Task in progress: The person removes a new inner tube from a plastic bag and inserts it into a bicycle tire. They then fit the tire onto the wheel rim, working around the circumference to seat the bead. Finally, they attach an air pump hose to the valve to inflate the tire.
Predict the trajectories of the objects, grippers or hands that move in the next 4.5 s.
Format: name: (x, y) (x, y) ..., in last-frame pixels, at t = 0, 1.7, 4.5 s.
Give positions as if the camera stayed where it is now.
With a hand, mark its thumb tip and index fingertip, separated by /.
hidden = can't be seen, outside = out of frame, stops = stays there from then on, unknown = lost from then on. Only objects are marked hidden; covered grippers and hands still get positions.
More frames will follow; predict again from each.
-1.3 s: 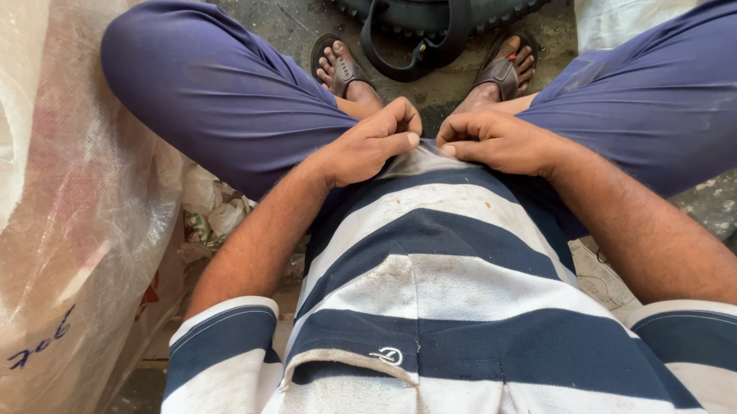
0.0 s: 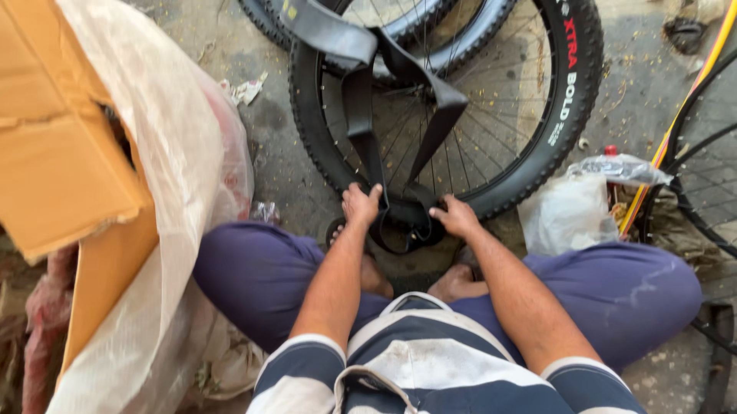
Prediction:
bicycle wheel with black knobby tire: (443, 75) (455, 149) (439, 161)
black rubber inner tube: (368, 103) (445, 132) (449, 138)
left hand: (383, 178)/(355, 177) (325, 162)/(308, 149) (297, 148)/(286, 148)

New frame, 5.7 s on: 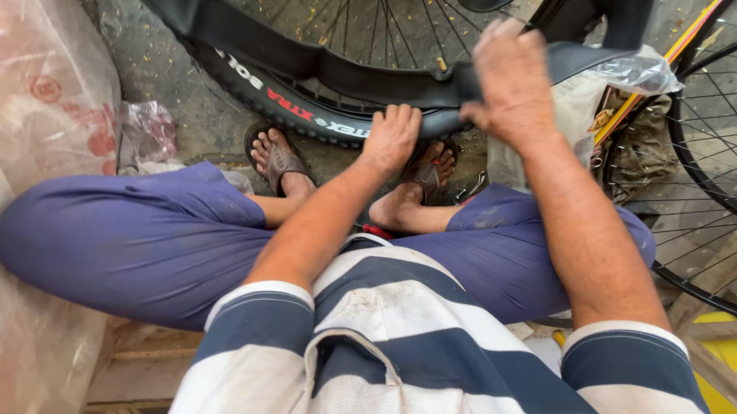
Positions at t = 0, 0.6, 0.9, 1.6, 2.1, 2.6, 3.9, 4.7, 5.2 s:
bicycle wheel with black knobby tire: (391, 46) (376, 63) (374, 65) (376, 72) (372, 74) (374, 80) (373, 89) (375, 91) (374, 82)
black rubber inner tube: (420, 87) (396, 96) (389, 131) (389, 139) (458, 115) (466, 122) (483, 130) (484, 123) (483, 117)
left hand: (412, 130)/(415, 105) (367, 152)/(366, 145) (366, 148)/(362, 137) (362, 152)/(362, 150) (364, 160)/(366, 155) (390, 132)/(385, 130) (400, 146)/(404, 126) (401, 144)/(408, 125) (394, 140)/(401, 120)
right hand: (473, 104)/(494, 36) (419, 102)/(416, 89) (419, 134)/(398, 126) (421, 171)/(412, 138) (398, 156)/(398, 148) (403, 166)/(399, 154) (421, 166)/(424, 168) (421, 161)/(428, 166) (411, 152)/(415, 154)

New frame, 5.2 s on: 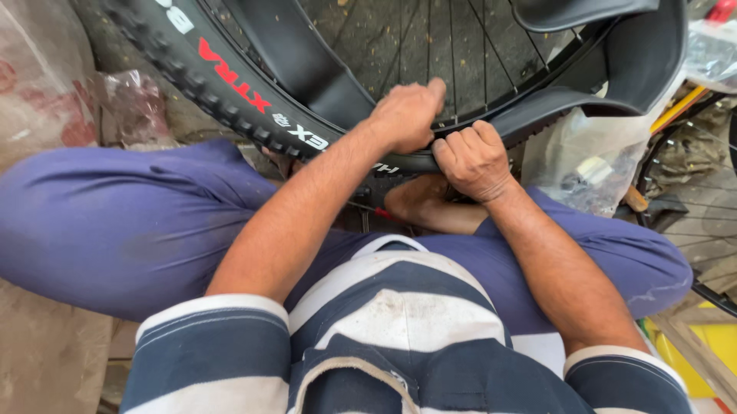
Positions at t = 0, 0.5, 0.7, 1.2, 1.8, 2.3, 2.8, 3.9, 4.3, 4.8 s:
bicycle wheel with black knobby tire: (403, 58) (403, 53) (404, 56) (398, 54) (394, 56) (390, 58) (388, 57) (388, 87) (373, 66) (393, 55)
black rubber inner tube: (530, 112) (527, 111) (547, 112) (554, 116) (557, 109) (551, 112) (549, 111) (492, 121) (487, 126) (486, 131)
left hand: (420, 125)/(429, 101) (421, 119)/(427, 98) (424, 142)/(415, 131) (412, 158)/(410, 152) (393, 126)/(391, 123) (380, 124)/(372, 123) (402, 148)/(400, 140) (368, 166)/(374, 145) (360, 161)/(368, 140) (364, 146)/(369, 138)
right hand: (442, 149)/(447, 152) (436, 153)/(434, 136) (442, 142)/(445, 111) (431, 131)/(426, 94) (430, 136)/(429, 106) (430, 137)/(427, 101) (421, 135)/(431, 109) (498, 167)/(499, 143) (500, 137)/(496, 126) (483, 124)/(491, 105)

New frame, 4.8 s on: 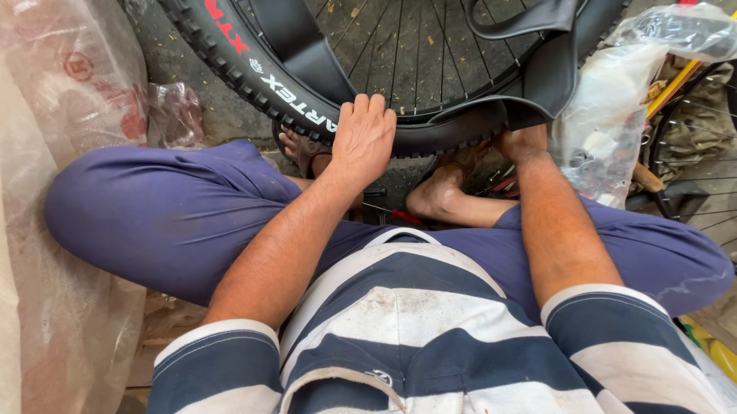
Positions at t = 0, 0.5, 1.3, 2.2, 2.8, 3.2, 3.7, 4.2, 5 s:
black rubber inner tube: (489, 113) (507, 101) (514, 100) (518, 98) (522, 100) (521, 94) (520, 105) (520, 102) (523, 98)
left hand: (376, 138)/(380, 130) (383, 129)/(381, 127) (383, 129)/(381, 125) (378, 130)/(378, 125) (378, 130)/(376, 127) (380, 132)/(378, 130) (381, 114)/(376, 101) (379, 92)/(379, 87) (384, 96)/(377, 93)
right hand: (487, 116)/(493, 99) (473, 148)/(471, 148) (401, 111)/(398, 102) (388, 102)/(395, 97) (384, 93)/(407, 103) (403, 131)/(386, 86) (386, 131)/(385, 78) (388, 132)/(381, 59) (389, 132)/(379, 55)

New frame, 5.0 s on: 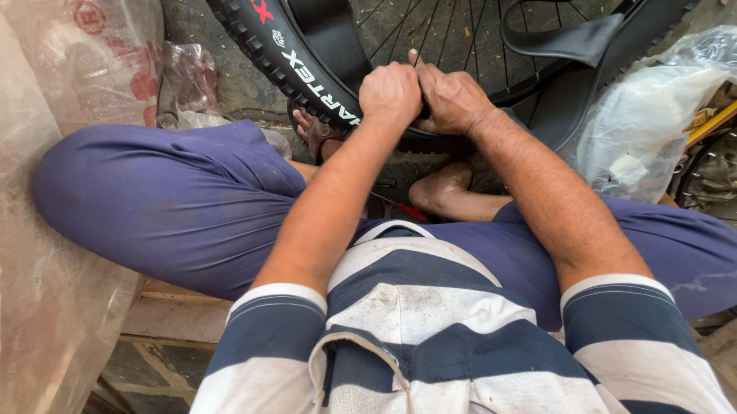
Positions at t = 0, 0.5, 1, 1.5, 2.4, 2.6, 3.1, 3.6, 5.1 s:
bicycle wheel with black knobby tire: (438, 46) (440, 43) (441, 45) (442, 45) (442, 43) (441, 44) (442, 47) (438, 48) (379, 23)
black rubber inner tube: (558, 109) (559, 106) (560, 108) (560, 108) (561, 108) (560, 108) (560, 109) (561, 110) (460, 112)
left hand: (408, 87)/(402, 82) (408, 97)/(404, 88) (406, 86)/(402, 83) (407, 90)/(402, 86) (407, 90)/(402, 86) (407, 99)/(402, 90) (403, 93)/(401, 90) (395, 104)/(389, 94) (283, 77)/(289, 42)
right hand: (408, 126)/(410, 41) (411, 127)/(413, 41) (410, 128)/(411, 42) (412, 127)/(411, 42) (410, 125)/(409, 41) (410, 126)/(408, 42) (412, 128)/(410, 44) (415, 127)/(413, 47) (535, 119)/(545, 117)

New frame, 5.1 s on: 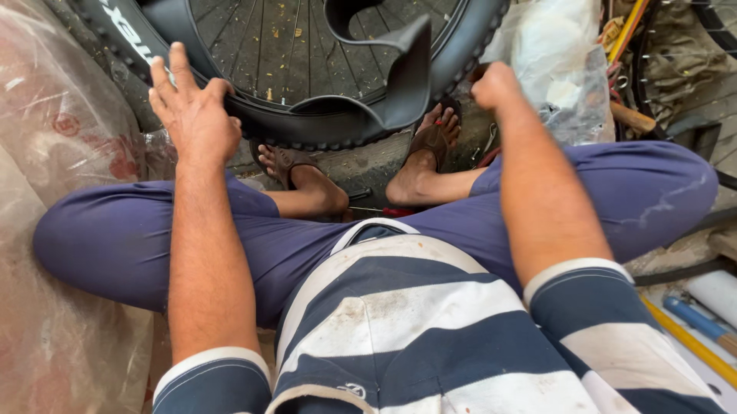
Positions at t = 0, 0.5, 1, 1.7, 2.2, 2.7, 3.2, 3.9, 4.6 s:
bicycle wheel with black knobby tire: (299, 52) (304, 51) (314, 56) (345, 12) outside outside outside (369, 26) (366, 29)
black rubber inner tube: (397, 98) (394, 106) (398, 108) (381, 90) (376, 52) (372, 52) (381, 51) (387, 102) (433, 50)
left hand: (237, 122)/(233, 91) (232, 101)/(233, 92) (262, 123)/(241, 88) (206, 45)/(154, 56) (229, 54)/(203, 106) (210, 47)/(200, 102) (204, 46)/(202, 96) (310, 113)/(311, 110) (383, 126)/(378, 96)
right hand: (473, 84)/(482, 80) (469, 90)/(480, 88) (476, 79)/(483, 76) (476, 71)/(486, 60) (271, 78)/(261, 70) (259, 78)/(260, 74) (253, 76)/(265, 72) (403, 80)/(389, 72) (400, 122)/(377, 79)

